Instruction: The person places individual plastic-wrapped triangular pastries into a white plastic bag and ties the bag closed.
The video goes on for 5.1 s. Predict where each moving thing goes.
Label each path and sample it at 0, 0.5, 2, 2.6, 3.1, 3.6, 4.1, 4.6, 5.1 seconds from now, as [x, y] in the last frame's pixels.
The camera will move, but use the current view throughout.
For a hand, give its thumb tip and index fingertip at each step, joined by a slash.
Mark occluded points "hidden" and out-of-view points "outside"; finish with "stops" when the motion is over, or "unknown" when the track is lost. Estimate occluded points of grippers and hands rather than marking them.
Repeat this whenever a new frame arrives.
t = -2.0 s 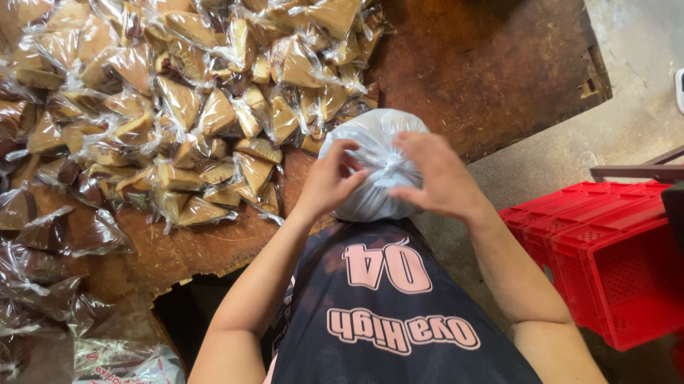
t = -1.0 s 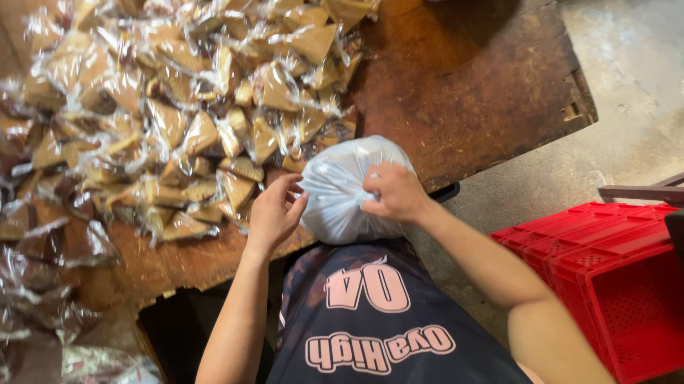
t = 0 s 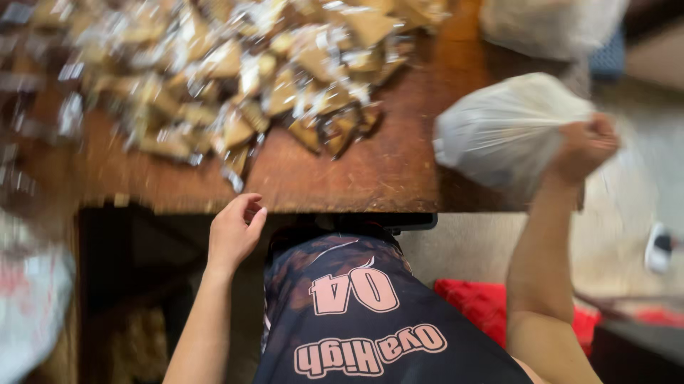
filled, knotted white plastic bag: [511, 133] [496, 156] hidden hidden hidden hidden hidden hidden hidden
clear pack of carrier bags with red print: [30, 299] [30, 299] [30, 299] [41, 297] [24, 310] [39, 300] [8, 307] [15, 303] [34, 290]
left hand: [264, 209]/[259, 197] [228, 310]/[219, 301] [0, 373]/outside [32, 374]/[32, 369] [6, 382]/outside [10, 383]/outside [10, 343]/[3, 338] [42, 332]/[17, 325] [18, 351]/outside
right hand: [567, 124]/[573, 131] [423, 115]/[421, 109] outside/[16, 362] [66, 361]/[48, 347] [24, 381]/[19, 366] [25, 365]/[38, 357] outside outside [7, 339]/[19, 330]

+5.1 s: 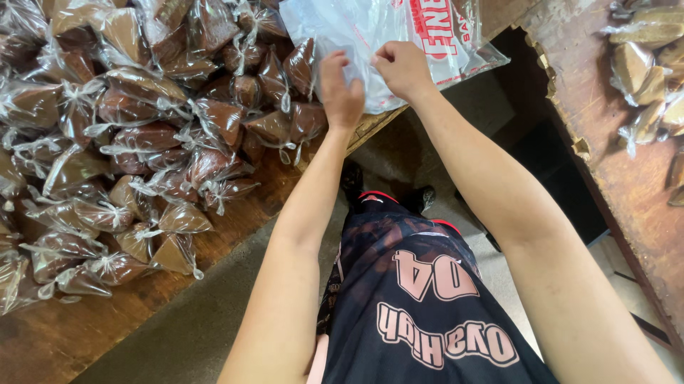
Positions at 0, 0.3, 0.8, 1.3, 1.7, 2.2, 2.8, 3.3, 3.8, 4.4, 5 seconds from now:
white plastic carrier bag with handles: hidden [334, 34] [341, 44] [193, 168] [386, 168] [460, 281] [386, 336] outside outside outside outside
left hand: [357, 78]/[349, 55] [356, 67]/[360, 57] [395, 69]/[395, 45] [363, 72]/[369, 38] [358, 158]/[356, 132] [376, 289]/[387, 262] [368, 359]/[356, 346] outside outside outside outside
right hand: [374, 61]/[380, 64] [376, 48]/[379, 54] [335, 77]/[360, 85] [341, 193]/[370, 191] [499, 188]/[502, 203] [577, 293]/[579, 300] [503, 311]/[504, 302] [313, 375]/[313, 381] outside outside outside

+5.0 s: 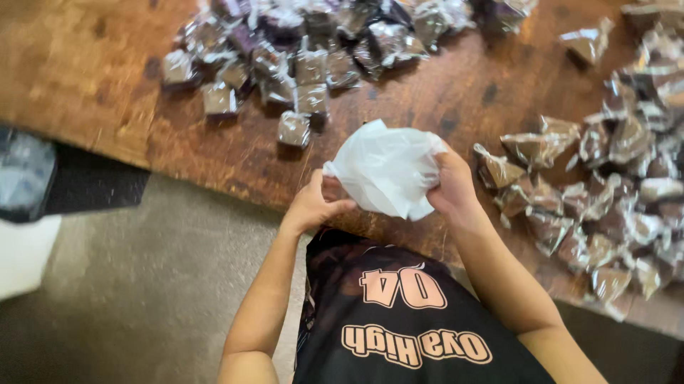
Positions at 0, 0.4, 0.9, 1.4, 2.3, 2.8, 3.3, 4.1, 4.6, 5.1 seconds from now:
white plastic carrier bag with handles: [385, 169] [408, 156] [409, 160] [394, 176] [409, 151] [408, 153] [402, 154] [395, 159] [412, 158] [425, 133]
handful of wrapped square brown cakes: [294, 128] [294, 128] [294, 128] [294, 128] [323, 106] [307, 145] [280, 68] [302, 90] [396, 143] [401, 112]
left hand: [348, 206]/[331, 179] [401, 161]/[401, 143] [345, 172]/[358, 168] [334, 163]/[330, 167] [330, 121]/[321, 98] [310, 170]/[290, 139] [293, 82]/[268, 66] [315, 98]/[292, 79] [407, 147]/[401, 137] [313, 80]/[305, 79]
right hand: [433, 144]/[419, 139] [420, 141]/[416, 147] [472, 177]/[472, 173] [468, 195]/[464, 186] [467, 191]/[465, 178] [464, 187]/[471, 179] [455, 189]/[460, 187] [448, 194]/[452, 190] [426, 176]/[422, 169] [482, 168]/[486, 159]

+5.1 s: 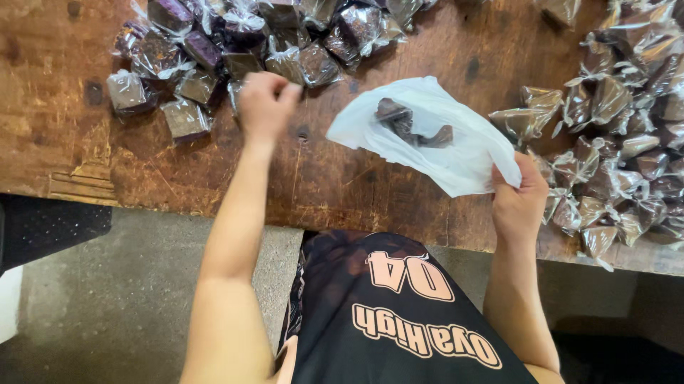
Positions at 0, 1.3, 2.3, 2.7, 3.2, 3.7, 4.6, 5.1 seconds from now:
white plastic carrier bag with handles: [427, 133] [414, 139] [433, 140] [432, 134] [433, 137] [437, 136] [425, 145] [438, 141]
handful of wrapped square brown cakes: [246, 91] [345, 181] hidden hidden hidden hidden hidden hidden
handful of wrapped square brown cakes: [285, 64] [285, 64] [289, 68] [255, 47] [241, 50] [229, 40] [423, 147] hidden
left hand: [293, 86]/[284, 86] [320, 188]/[361, 152] [296, 82]/[285, 53] [250, 49]/[254, 2] [256, 66]/[219, 43] [248, 52]/[202, 38] [453, 174]/[441, 139] [380, 54]/[371, 7]
right hand: [493, 164]/[495, 154] [474, 167]/[464, 172] [506, 172]/[498, 173] [504, 158]/[499, 158] [509, 155]/[503, 156] [516, 159]/[512, 166] [495, 189]/[473, 186] [526, 181]/[514, 175]

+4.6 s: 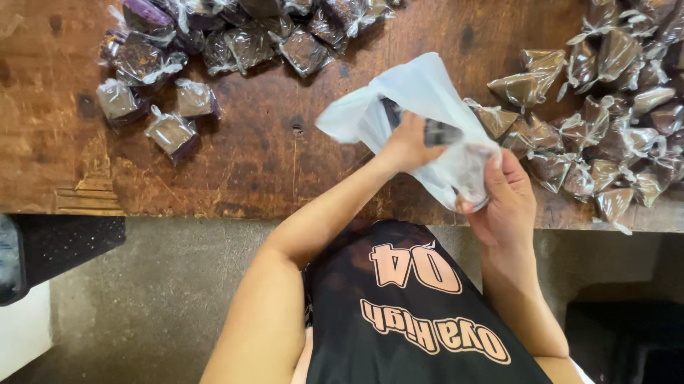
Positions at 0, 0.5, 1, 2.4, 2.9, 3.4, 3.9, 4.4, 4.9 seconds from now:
white plastic carrier bag with handles: [419, 123] [434, 117] [431, 102] [447, 125] [462, 134] [475, 139] [595, 170] [627, 169] [602, 157]
handful of wrapped square brown cakes: hidden [367, 1] [381, 11] [425, 167] hidden hidden hidden hidden hidden
left hand: [453, 150]/[438, 116] [367, 33]/outside [368, 32]/outside [419, 175]/[443, 161] [437, 160]/[466, 125] [350, 135]/[353, 132] [406, 133]/[421, 127] [605, 205]/[580, 148] [582, 169]/[552, 132]
right hand: [496, 162]/[473, 160] [529, 150]/[515, 145] [490, 129]/[477, 129] [504, 197]/[483, 173] [506, 205]/[501, 182] [577, 214]/[577, 179] outside [683, 123]/outside outside

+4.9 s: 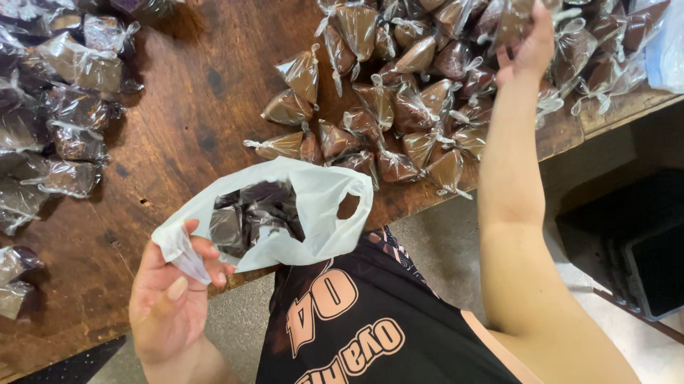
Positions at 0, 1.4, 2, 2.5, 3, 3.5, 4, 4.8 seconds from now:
white plastic carrier bag with handles: [273, 215] [263, 222] [258, 242] [270, 241] [313, 243] [296, 272] [272, 239] [271, 229]
handful of wrapped triangular brown pastries: [513, 21] outside [473, 79] [446, 24] [460, 50] [281, 239] [257, 225] [256, 223]
handful of wrapped triangular brown pastries: hidden hidden hidden hidden hidden [344, 43] [344, 43] [366, 4]
left hand: [175, 288]/[188, 229] [195, 282]/[190, 230] [201, 283]/[208, 224] [205, 285]/[204, 229] [273, 299]/[255, 232] [219, 342]/[221, 243] [205, 315]/[202, 242] [213, 306]/[209, 239]
right hand: [534, 12]/[532, 10] outside [475, 89]/[470, 86] [449, 39]/[443, 33] [474, 50]/[446, 32] [300, 251]/[275, 229] [347, 52]/[335, 12] [382, 2]/outside

